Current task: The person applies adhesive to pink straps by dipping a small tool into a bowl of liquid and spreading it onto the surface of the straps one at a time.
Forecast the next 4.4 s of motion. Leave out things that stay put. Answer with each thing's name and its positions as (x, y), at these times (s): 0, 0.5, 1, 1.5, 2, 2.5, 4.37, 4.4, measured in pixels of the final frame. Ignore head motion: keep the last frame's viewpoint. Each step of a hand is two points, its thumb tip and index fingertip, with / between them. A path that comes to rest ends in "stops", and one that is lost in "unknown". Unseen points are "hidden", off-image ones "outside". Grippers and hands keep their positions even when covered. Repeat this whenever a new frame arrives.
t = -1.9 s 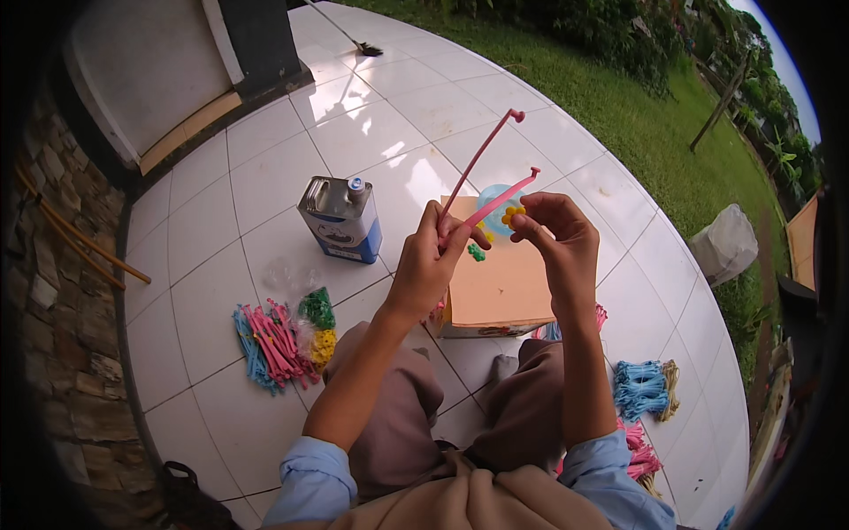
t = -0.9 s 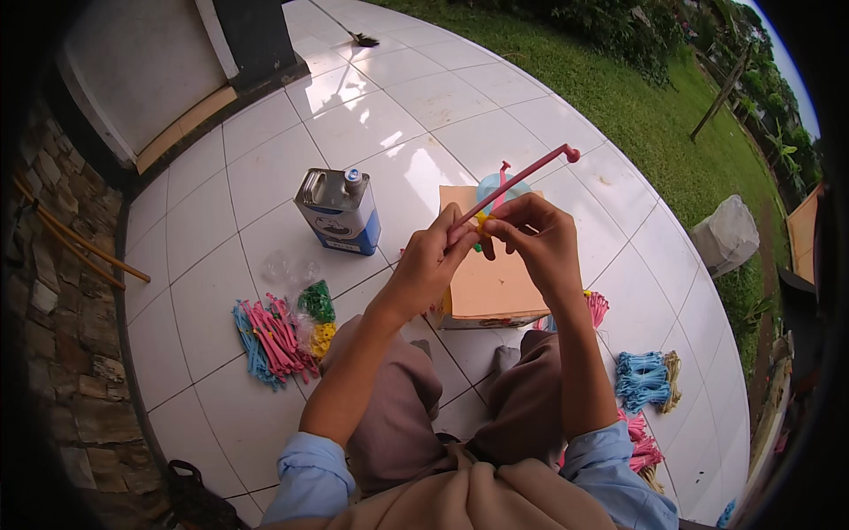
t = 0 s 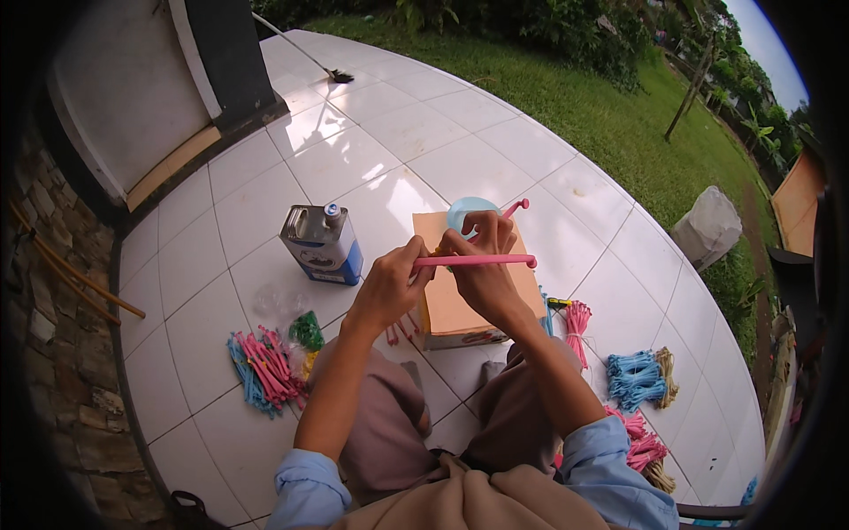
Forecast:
pair of pink sandal straps: (438, 260) (407, 234) (432, 253) (458, 284) (423, 240) (394, 240) stops
left hand: (427, 260)/(421, 259) (414, 233)/(402, 236) (386, 246)/(369, 209) (452, 291)/(480, 259) (410, 242)/(417, 234) (392, 222)/(410, 225) (397, 235)/(400, 252) (399, 235)/(401, 252)
right hand: (445, 254)/(447, 254) (464, 233)/(467, 216) (432, 255)/(419, 251) (453, 243)/(430, 245) (447, 250)/(444, 223) (489, 226)/(484, 221) (462, 272)/(465, 264) (462, 271)/(465, 265)

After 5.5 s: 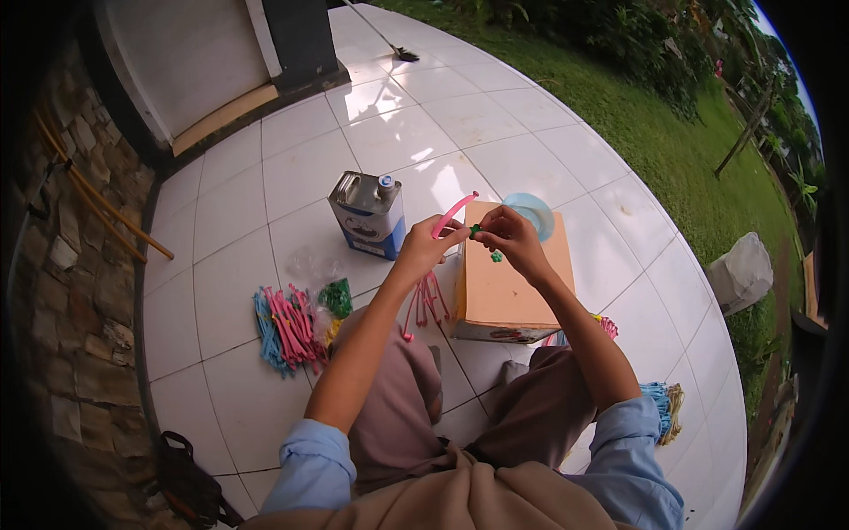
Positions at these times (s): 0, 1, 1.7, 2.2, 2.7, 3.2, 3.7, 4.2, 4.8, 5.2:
pair of pink sandal straps: (438, 231) (469, 215) (478, 215) (482, 214) (475, 229) (434, 226) (320, 299) (306, 318) hidden hidden
pair of pink sandal straps: (428, 297) (428, 297) (428, 297) (428, 297) (428, 297) (428, 297) (428, 297) (428, 297) (423, 278) (389, 192)
green plastic flower: (475, 232) (479, 208) (480, 210) (478, 212) (497, 211) hidden hidden hidden hidden hidden
left hand: (467, 232)/(458, 231) (467, 218)/(474, 234) (473, 224)/(480, 235) (474, 221)/(475, 238) (471, 228)/(472, 227) (430, 193)/(426, 170) (315, 295)/(309, 287) (337, 296)/(336, 287) (420, 291)/(418, 276) (379, 202)/(393, 171)
right hand: (476, 236)/(483, 228) (483, 208)/(491, 207) (479, 213)/(490, 211) (478, 210)/(487, 202) (502, 201)/(514, 191) (447, 221)/(441, 201) (327, 315)/(326, 288) (361, 292)/(354, 286) (426, 293)/(429, 273) (419, 208)/(406, 174)

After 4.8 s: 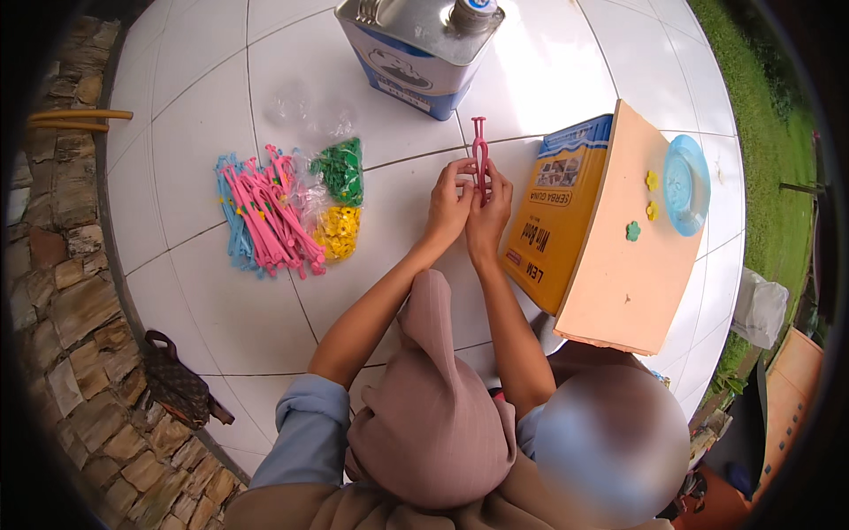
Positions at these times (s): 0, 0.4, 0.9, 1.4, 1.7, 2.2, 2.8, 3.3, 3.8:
pair of pink sandal straps: (480, 166) (572, 90) (700, 310) (683, 427) (708, 431) (649, 513) (608, 392) (568, 252) (562, 161)
left hand: (471, 185)/(474, 161) (496, 81)/(634, 32) (679, 290)/(680, 267) (660, 339)/(624, 345) (681, 367)/(614, 347) (650, 478)/(580, 427) (636, 398)/(597, 385) (568, 131)/(598, 194) (607, 127)/(594, 142)
right hand: (479, 189)/(491, 162) (604, 148)/(647, 56) (772, 326)/(808, 267) unknown

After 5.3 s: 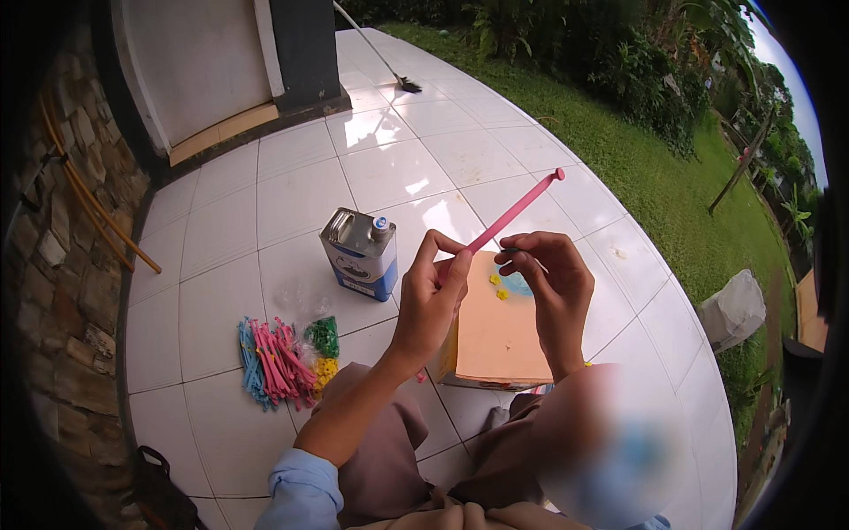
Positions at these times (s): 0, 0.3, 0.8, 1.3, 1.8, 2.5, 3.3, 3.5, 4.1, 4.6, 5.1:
pair of pink sandal straps: (464, 257) (486, 261) (493, 262) (493, 259) (462, 250) (457, 278) (420, 269) (440, 272) (427, 270) (438, 269) (442, 259)
green plastic flower: (509, 252) (510, 258) (507, 254) (505, 254) (476, 235) hidden hidden hidden hidden hidden hidden
yellow plastic flower: (501, 294) (501, 294) (501, 294) (501, 294) (501, 294) (501, 294) (501, 294) (501, 294) (502, 292) (499, 296) (469, 267)
left hand: (469, 253)/(463, 261) (488, 265)/(485, 268) (489, 268)/(485, 271) (489, 274)/(487, 275) (451, 253)/(454, 254) (440, 284)/(467, 256) (417, 235)/(439, 249) (434, 241)/(461, 252) (444, 264)/(424, 267) (455, 267)/(435, 272) (459, 255)/(444, 267)
right hand: (516, 253)/(519, 241) (515, 265)/(522, 249) (512, 256)/(522, 256) (505, 254)/(536, 239) (500, 237)/(523, 223) (471, 266)/(449, 271) (535, 234)/(532, 233) (550, 231)/(550, 230) (505, 292)/(504, 283) (502, 297)/(503, 291) (470, 281)/(476, 255)

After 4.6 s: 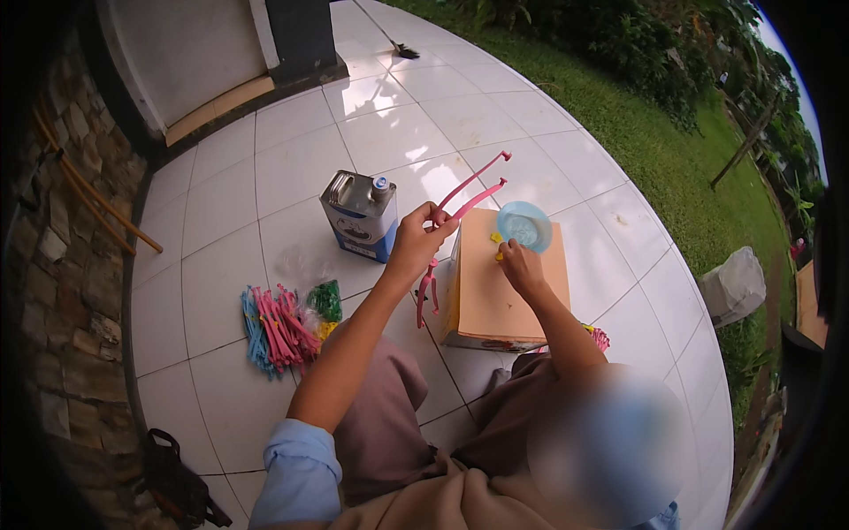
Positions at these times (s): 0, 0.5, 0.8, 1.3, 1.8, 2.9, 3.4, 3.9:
pair of pink sandal straps: (439, 225) (442, 213) (431, 212) (434, 217) (452, 220) (468, 220) (452, 212) (457, 213)
yellow plastic flower: (500, 256) (471, 219) (475, 218) (469, 221) (493, 204) (487, 203) hidden hidden
left hand: (456, 223)/(436, 229) (459, 210)/(445, 223) (464, 214)/(425, 219) (460, 217)/(425, 223) (461, 212)/(449, 221) (480, 213)/(467, 216) (466, 208)/(467, 197) (469, 213)/(466, 203)
right hand: (504, 257)/(504, 252) (472, 236)/(476, 208) (478, 235)/(478, 207) (481, 228)/(482, 219) (498, 204)/(507, 198) (485, 204)/(515, 179) (501, 197)/(522, 170) (488, 197)/(513, 174)

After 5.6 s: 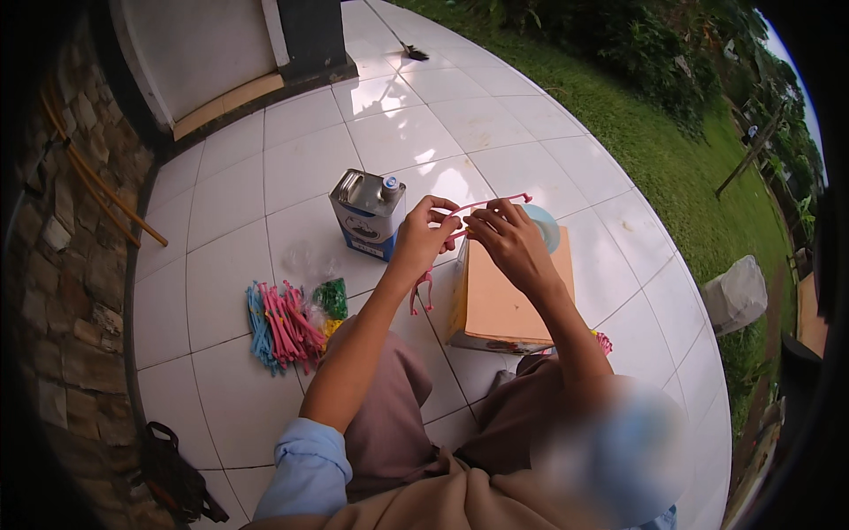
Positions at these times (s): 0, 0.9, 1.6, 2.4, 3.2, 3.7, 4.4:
pair of pink sandal straps: (448, 228) (462, 211) (380, 224) (281, 314) hidden hidden hidden
left hand: (461, 219)/(455, 211) (464, 202)/(459, 173) (379, 193)/(366, 170) (290, 324)/(275, 307) (405, 303)/(404, 287) (481, 311)/(479, 274) (475, 267)/(463, 250)
right hand: (476, 233)/(480, 225) (478, 231)/(491, 214) (369, 237)/(381, 204) (304, 342)/(289, 312) (447, 313)/(442, 296) (510, 315)/(501, 296) (551, 293)/(561, 278)

